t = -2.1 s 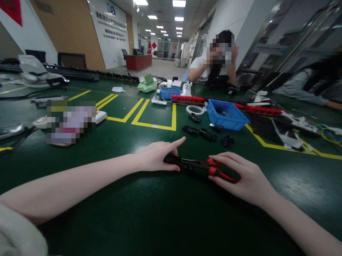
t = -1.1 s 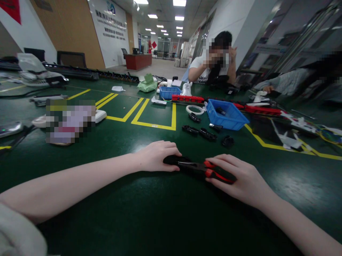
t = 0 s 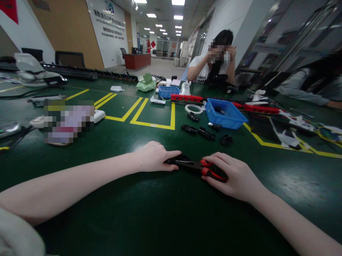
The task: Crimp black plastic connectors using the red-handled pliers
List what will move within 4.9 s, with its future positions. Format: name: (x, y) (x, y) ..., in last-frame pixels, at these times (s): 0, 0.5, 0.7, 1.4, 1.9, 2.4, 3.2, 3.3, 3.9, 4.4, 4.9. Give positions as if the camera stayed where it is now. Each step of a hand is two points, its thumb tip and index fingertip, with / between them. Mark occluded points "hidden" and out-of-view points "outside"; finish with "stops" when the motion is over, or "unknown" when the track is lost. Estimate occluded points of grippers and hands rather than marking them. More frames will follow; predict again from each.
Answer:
red-handled needle-nose pliers: (202, 167) (206, 163) (203, 165) (202, 165) (203, 164) (201, 165) (207, 155) (205, 156) (199, 147) (203, 153) (197, 154)
left hand: (176, 167)/(180, 152) (175, 166)/(177, 154) (175, 165)/(177, 156) (175, 163)/(177, 151) (175, 162)/(179, 150) (174, 162)/(181, 152) (174, 164)/(175, 161) (174, 165)/(175, 161) (173, 163)/(175, 161) (173, 166)/(179, 156) (172, 163)/(176, 161)
right hand: (206, 175)/(203, 162) (209, 170)/(207, 155) (206, 172)/(205, 157) (206, 172)/(204, 159) (206, 172)/(204, 157) (204, 173)/(204, 149) (207, 163)/(209, 148) (209, 162)/(208, 149) (203, 149)/(199, 145) (204, 152)/(201, 146) (194, 159)/(197, 150)

